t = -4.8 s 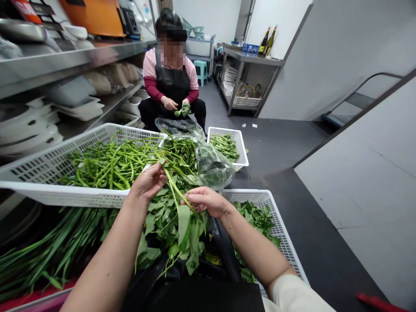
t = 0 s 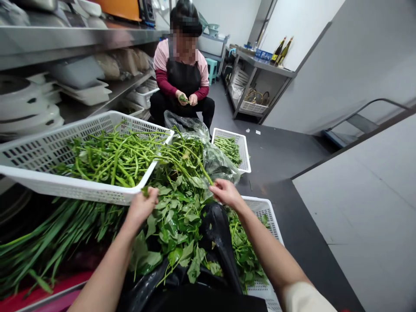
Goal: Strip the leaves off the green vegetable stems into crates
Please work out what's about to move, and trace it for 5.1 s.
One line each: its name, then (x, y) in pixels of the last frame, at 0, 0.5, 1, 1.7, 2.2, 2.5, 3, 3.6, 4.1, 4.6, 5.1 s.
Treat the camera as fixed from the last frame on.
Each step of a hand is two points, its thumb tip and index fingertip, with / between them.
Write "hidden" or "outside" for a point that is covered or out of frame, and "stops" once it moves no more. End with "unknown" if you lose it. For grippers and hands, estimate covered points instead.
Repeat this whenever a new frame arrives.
leafy green vegetable stem: hidden (182, 168) (177, 151) (183, 176) (177, 181) (166, 181) (172, 178) (192, 198) (190, 199) (201, 206) (190, 210)
left hand: (156, 188)/(155, 196) (167, 201)/(170, 199) (187, 147)/(185, 153) (160, 151)/(162, 152) (157, 156)/(159, 159) (164, 166)/(162, 171) (190, 186)/(186, 189) (202, 203)/(199, 194) (197, 204)/(193, 194) (201, 214)/(202, 207) (195, 212)/(196, 211)
right hand: (212, 192)/(217, 196) (194, 175)/(194, 176) unknown

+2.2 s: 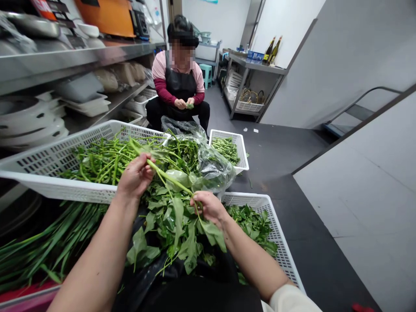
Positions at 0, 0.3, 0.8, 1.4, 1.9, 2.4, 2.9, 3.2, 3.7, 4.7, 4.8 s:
leafy green vegetable stem: (166, 176) (154, 176) (159, 172) (180, 190) (178, 191) (187, 196) (178, 201) (180, 198) (157, 203) (113, 156) hidden
left hand: (148, 156)/(149, 157) (151, 161)/(150, 166) (176, 179)/(174, 182) (191, 195)/(189, 189) (186, 196)/(184, 189) (190, 205)/(192, 200) (183, 203)/(186, 203) (180, 207)/(180, 212) (157, 218)/(159, 223) (113, 157)/(102, 150) (126, 161)/(123, 157)
right hand: (193, 197)/(194, 202) (196, 193)/(195, 197) (186, 206)/(192, 211) (215, 208)/(212, 207) (197, 200)/(198, 205) (213, 187)/(217, 192) (203, 175)/(205, 176) (173, 206)/(169, 199) (205, 164)/(201, 172) (168, 196)/(164, 188) (181, 173)/(179, 175)

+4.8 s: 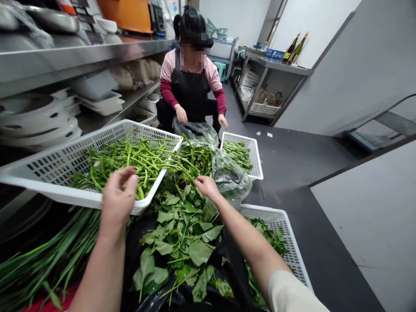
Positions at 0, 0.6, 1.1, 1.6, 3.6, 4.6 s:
leafy green vegetable stem: (182, 169) (188, 173) (185, 203) (185, 208) (211, 204) (129, 163)
left hand: (141, 174)/(137, 167) (184, 178)/(183, 182) (188, 196)/(183, 194) (194, 208)/(192, 208) (204, 221)/(200, 219) (130, 182)/(121, 173)
right hand: (196, 183)/(193, 186) (210, 196)/(207, 196) (215, 229)/(210, 227) (214, 234)/(214, 240) (206, 215)/(210, 218) (193, 219)/(189, 201)

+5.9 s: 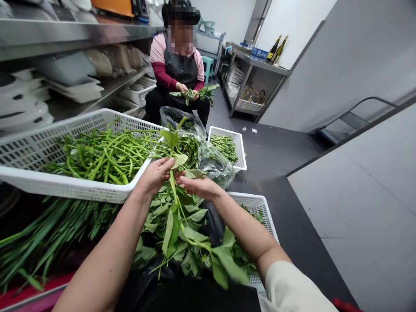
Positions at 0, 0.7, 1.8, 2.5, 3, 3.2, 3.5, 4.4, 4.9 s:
leafy green vegetable stem: (176, 195) (178, 189) (165, 182) (179, 198) (186, 209) (180, 216) (172, 214) (135, 183) (156, 173)
right hand: (179, 179)/(177, 179) (205, 209)/(205, 208) (184, 200)/(190, 207) (189, 220)/(192, 226) (197, 190)/(198, 187) (182, 207)/(190, 209) (206, 169)/(207, 179) (176, 209)/(170, 201) (153, 181)/(157, 191)

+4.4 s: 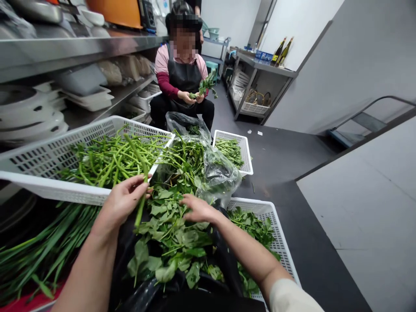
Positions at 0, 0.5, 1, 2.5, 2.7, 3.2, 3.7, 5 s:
leafy green vegetable stem: (144, 191) (163, 180) hidden hidden hidden hidden hidden hidden
leafy green vegetable stem: hidden hidden (177, 164) (182, 190) (183, 185) (168, 170) (148, 166) (194, 191)
left hand: (156, 184)/(157, 180) (167, 182)/(167, 183) (149, 168)/(147, 164) (167, 160)/(165, 156) (167, 161)/(164, 157) (164, 156)/(153, 156) (157, 159)/(144, 160) (192, 199)/(191, 206)
right hand: (183, 217)/(177, 208) (161, 188)/(164, 198) (189, 179)/(189, 177) (213, 219)/(201, 218) (221, 230)/(203, 227) (204, 211)/(208, 218) (228, 194)/(228, 199) (220, 220)/(227, 229)

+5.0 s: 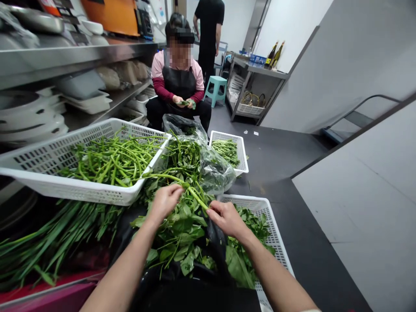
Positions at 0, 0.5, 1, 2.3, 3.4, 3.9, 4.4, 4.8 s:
leafy green vegetable stem: (184, 185) (185, 185) (191, 189) (192, 196) (174, 207) (184, 202) (140, 168) hidden
left hand: (183, 192)/(182, 199) (183, 179)/(180, 182) (193, 193)/(197, 196) (179, 223)/(168, 237) (142, 236)/(147, 237) unknown
right hand: (208, 210)/(215, 218) (202, 217)/(212, 227) (206, 210)/(206, 221) (209, 176)/(208, 186) (195, 165)/(198, 174) (203, 176)/(207, 180) (196, 164)/(197, 169) (194, 185)/(194, 185)

